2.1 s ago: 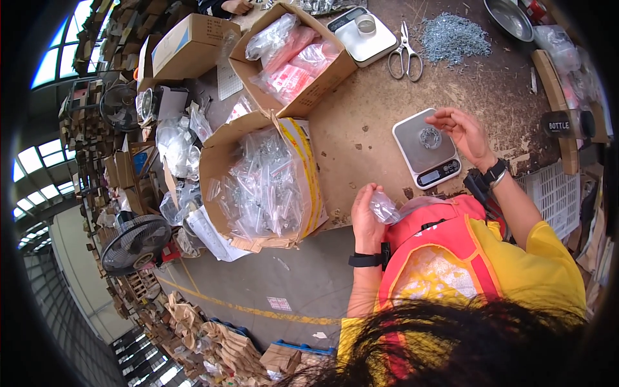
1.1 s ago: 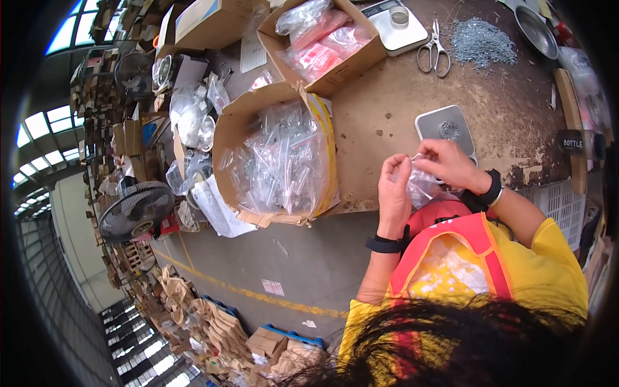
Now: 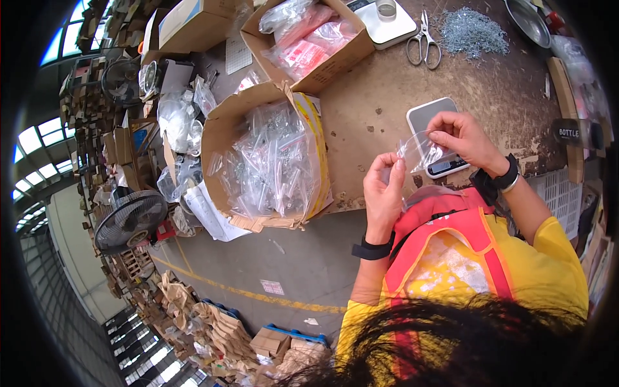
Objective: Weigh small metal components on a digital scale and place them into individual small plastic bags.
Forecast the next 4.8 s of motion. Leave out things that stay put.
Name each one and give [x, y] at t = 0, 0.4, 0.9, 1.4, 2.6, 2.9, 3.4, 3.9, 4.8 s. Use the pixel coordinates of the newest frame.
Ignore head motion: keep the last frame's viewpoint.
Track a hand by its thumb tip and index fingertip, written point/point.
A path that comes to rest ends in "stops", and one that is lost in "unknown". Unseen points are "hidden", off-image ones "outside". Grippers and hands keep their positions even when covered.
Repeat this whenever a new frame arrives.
small clear measuring cup: [444, 124] [444, 124] [444, 124] [442, 126] [423, 164] [420, 156] [408, 149] [520, 70] [490, 76]
bunch of empty plastic bags: [387, 178] [402, 177] hidden hidden hidden hidden hidden hidden hidden
small clear zip bag: [418, 152] [427, 146] [411, 182] [385, 173] [399, 154] [403, 164] [400, 169] [389, 164] [388, 161]
left hand: [401, 162]/[401, 161] [413, 159]/[412, 160] [416, 178]/[411, 178] [391, 172]/[384, 173] [396, 162]/[396, 158] [400, 164]/[400, 161] [404, 163]/[399, 156] [382, 170]/[380, 170] [379, 169]/[378, 170]
right hand: [433, 135]/[430, 134] [440, 134]/[438, 132] [423, 176]/[432, 171] [445, 124]/[446, 119] [424, 176]/[417, 148] [417, 167]/[417, 148] [404, 163]/[424, 145] [515, 76]/[521, 62] [486, 83]/[491, 64]

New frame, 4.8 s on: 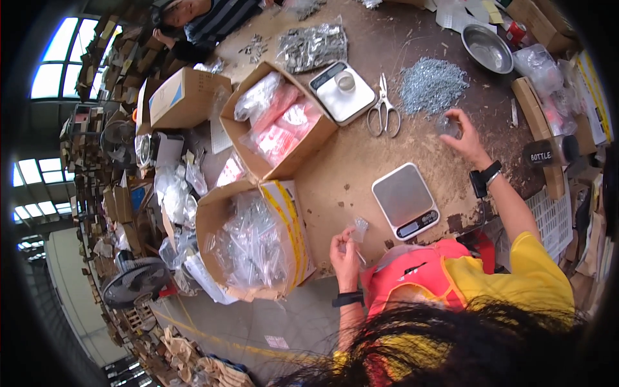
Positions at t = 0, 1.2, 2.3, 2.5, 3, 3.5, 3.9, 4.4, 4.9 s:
small clear measuring cup: [449, 128] [410, 193] stops
small clear zip bag: [359, 230] [374, 237] [319, 265] [245, 317] hidden hidden hidden hidden hidden
small clear zip bag: hidden hidden hidden hidden hidden [363, 242] [375, 229] [368, 233] [367, 238]
left hand: [352, 238]/[350, 239] [364, 239]/[364, 235] [293, 279]/[292, 273] [239, 303]/[225, 299] [362, 238]/[360, 232] [373, 236]/[353, 216] [350, 235]/[344, 224] [357, 235]/[356, 235] [370, 241]/[366, 242]
right hand: [446, 135]/[449, 113] [382, 231]/[379, 225] [420, 193]/[421, 191] [435, 182]/[437, 178] [393, 234]/[394, 223] [367, 235]/[373, 222] [381, 213]/[382, 216] [386, 217]/[381, 210] [371, 239]/[378, 232]

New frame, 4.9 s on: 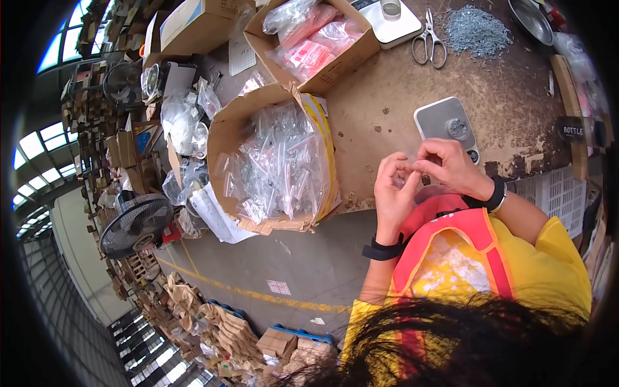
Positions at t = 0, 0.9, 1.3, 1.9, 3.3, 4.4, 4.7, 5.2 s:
small clear measuring cup: [457, 128] [423, 169] [426, 168] [457, 124] [449, 126] stops
small clear zip bag: [412, 166] [401, 158] [411, 163] [409, 165] [404, 165] [410, 160] [409, 160] [407, 172]
left hand: [414, 170]/[409, 170] [396, 160]/[391, 163] [409, 175]/[407, 173] [404, 170]/[402, 158] [393, 167]/[395, 168] [399, 162]/[399, 159] [400, 162]/[399, 159] [388, 176]/[389, 173]
right hand: [417, 167]/[424, 161] [426, 185]/[420, 153] [427, 179]/[424, 153] [453, 136]/[458, 118] [447, 144]/[441, 121] [419, 154]/[417, 144] [419, 156]/[416, 147] [445, 145]/[445, 142]

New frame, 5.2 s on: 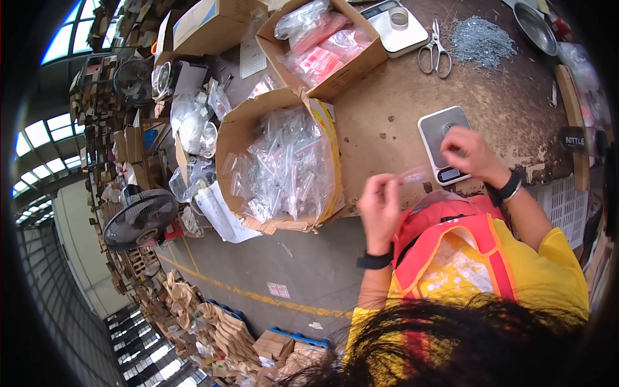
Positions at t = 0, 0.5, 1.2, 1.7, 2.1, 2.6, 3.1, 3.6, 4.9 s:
bunch of empty plastic bags: hidden [393, 212] [416, 213] [409, 205] [414, 174] [418, 177] [440, 181] [436, 191] hidden
small clear zip bag: hidden hidden hidden hidden hidden hidden [423, 167] [432, 176] [391, 162]
left hand: [392, 180]/[393, 178] [390, 210]/[381, 175] [417, 196]/[422, 189] [401, 193]/[400, 180] [414, 178]/[395, 144] [405, 168]/[414, 151] [409, 174]/[414, 168] [426, 163]/[421, 170] [384, 173]/[382, 172]
right hand: [449, 152]/[449, 150] [498, 85]/[507, 72] [502, 66]/[494, 63] [464, 116]/[451, 116] [428, 169]/[428, 164] [431, 172]/[425, 146] [439, 175]/[430, 154] [443, 145]/[443, 132] [492, 59]/[491, 59]

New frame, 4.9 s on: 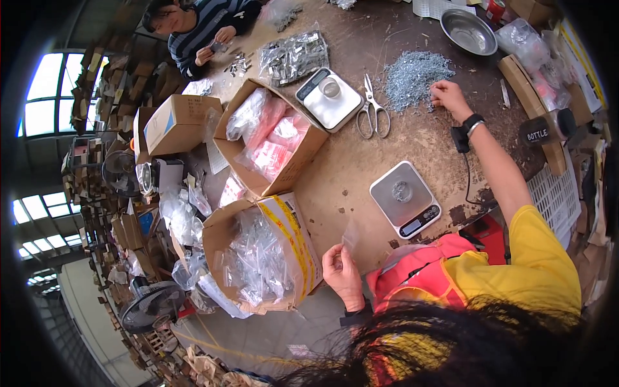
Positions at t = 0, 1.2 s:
small clear zip bag: [349, 237] [350, 256]
left hand: [345, 248]/[343, 247] [347, 262]/[345, 261]
right hand: [431, 89]/[430, 89] [398, 171]/[392, 175]

